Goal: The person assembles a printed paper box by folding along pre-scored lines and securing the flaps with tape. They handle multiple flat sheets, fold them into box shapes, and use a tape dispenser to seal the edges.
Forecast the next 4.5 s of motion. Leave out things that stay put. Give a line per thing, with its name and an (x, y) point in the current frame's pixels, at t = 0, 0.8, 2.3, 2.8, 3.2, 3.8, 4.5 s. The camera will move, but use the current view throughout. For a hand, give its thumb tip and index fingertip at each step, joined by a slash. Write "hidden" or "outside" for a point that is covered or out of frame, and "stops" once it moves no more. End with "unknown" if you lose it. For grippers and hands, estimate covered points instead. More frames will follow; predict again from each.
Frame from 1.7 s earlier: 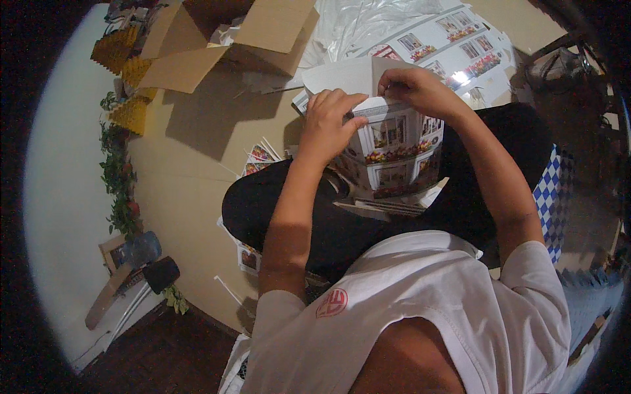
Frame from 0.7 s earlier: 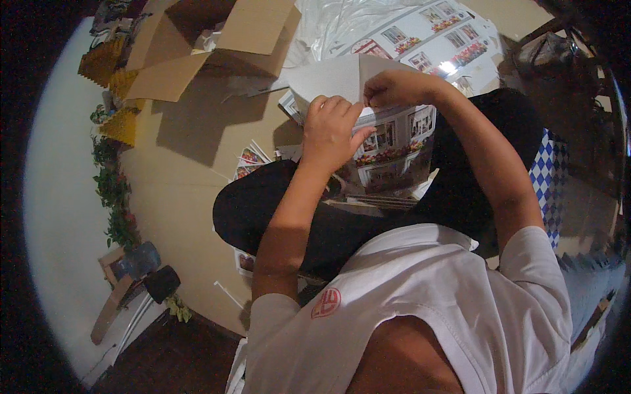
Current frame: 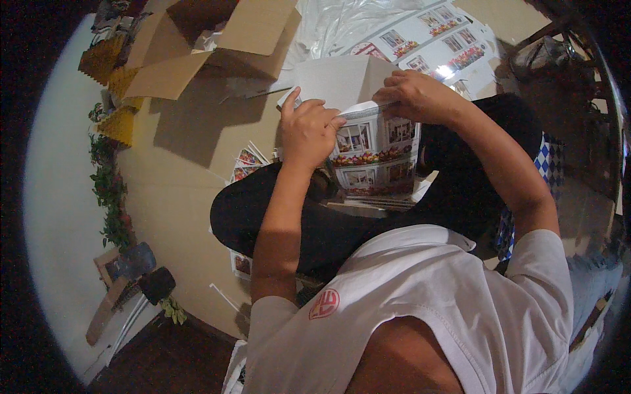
printed paper house-shaped box: (365, 130) (362, 130) (379, 123) stops
left hand: (342, 119)/(336, 115) (355, 121)/(353, 111) (382, 122)/(383, 101) (391, 112)/(386, 107) (389, 110)/(387, 107) (386, 113)/(384, 107) (388, 120)/(385, 114)
right hand: (393, 115)/(381, 99) (369, 122)/(363, 108) (404, 101)/(398, 93) (398, 102)/(392, 95) (395, 105)/(391, 97) (392, 106)/(389, 98) (395, 114)/(385, 106)

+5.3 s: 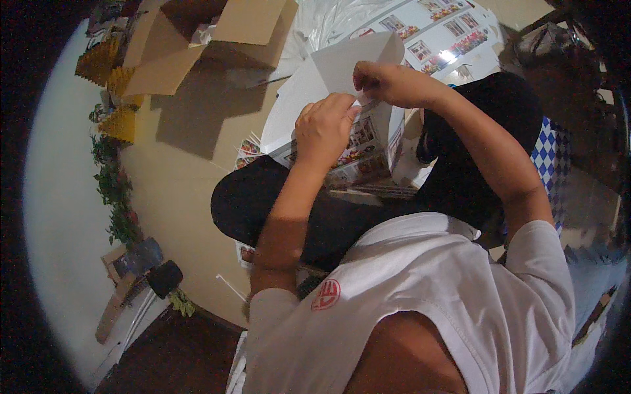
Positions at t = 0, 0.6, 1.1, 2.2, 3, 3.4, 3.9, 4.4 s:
printed paper house-shaped box: (345, 112) (335, 115) (336, 124) (350, 121) (352, 118) (362, 114) (372, 108) (382, 104)
left hand: (353, 112)/(350, 98) (352, 126)/(351, 114) (302, 134)/(305, 128) (344, 125)/(334, 103) (337, 127)/(332, 125) (350, 127)/(338, 126) (343, 120)/(333, 121) (378, 112)/(369, 92)
right hand: (368, 90)/(360, 85) (370, 116)/(372, 103) (378, 122)/(372, 113) (363, 90)/(366, 90) (378, 105)/(366, 95) (375, 109)/(366, 101) (387, 66)/(389, 67) (394, 75)/(397, 77)

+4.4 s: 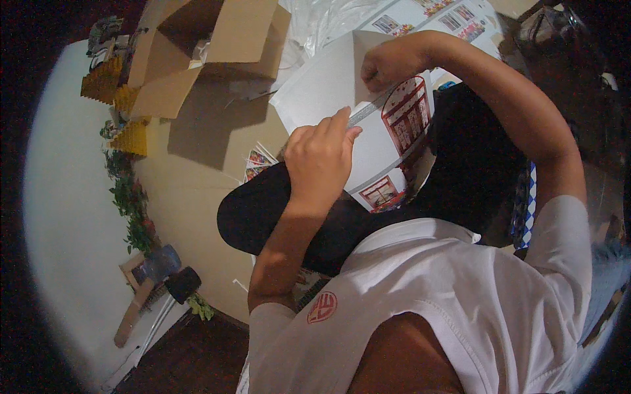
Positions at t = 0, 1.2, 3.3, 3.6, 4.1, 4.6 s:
printed paper house-shaped box: (363, 122) (353, 120) (353, 120) (354, 121) (354, 121) (350, 124)
left hand: (357, 132)/(347, 113) (307, 115)/(305, 108) (341, 102)/(337, 94) (340, 101)/(338, 95) (347, 106)/(343, 91) (353, 113)/(352, 92)
right hand: (375, 90)/(379, 91) (362, 85)/(360, 81) (358, 91)/(357, 84) (361, 90)/(358, 85) (366, 93)/(363, 87) (371, 83)/(368, 82)

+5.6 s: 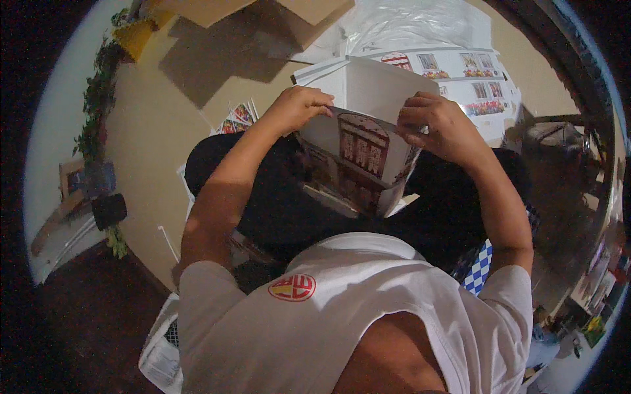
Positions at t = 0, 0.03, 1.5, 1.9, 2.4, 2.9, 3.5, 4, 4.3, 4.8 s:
printed paper house-shaped box: (363, 134) (361, 134) (396, 135) (406, 138) (407, 141) (414, 147) (387, 143) (392, 147) stops
left hand: (327, 112)/(330, 107) (326, 111)/(329, 107) (372, 130)/(371, 114) (390, 134)/(390, 121) (376, 118)/(371, 118) (402, 131)/(400, 120) (365, 111)/(363, 98) (409, 110)/(403, 106) (411, 112)/(409, 107) (407, 114)/(404, 108)
right hand: (409, 132)/(408, 123) (409, 132)/(407, 123) (422, 110)/(423, 114) (421, 120)/(419, 117) (429, 131)/(421, 116) (434, 113)/(426, 106) (424, 113)/(425, 111) (420, 110)/(424, 109) (418, 110)/(423, 112) (414, 115)/(414, 113)

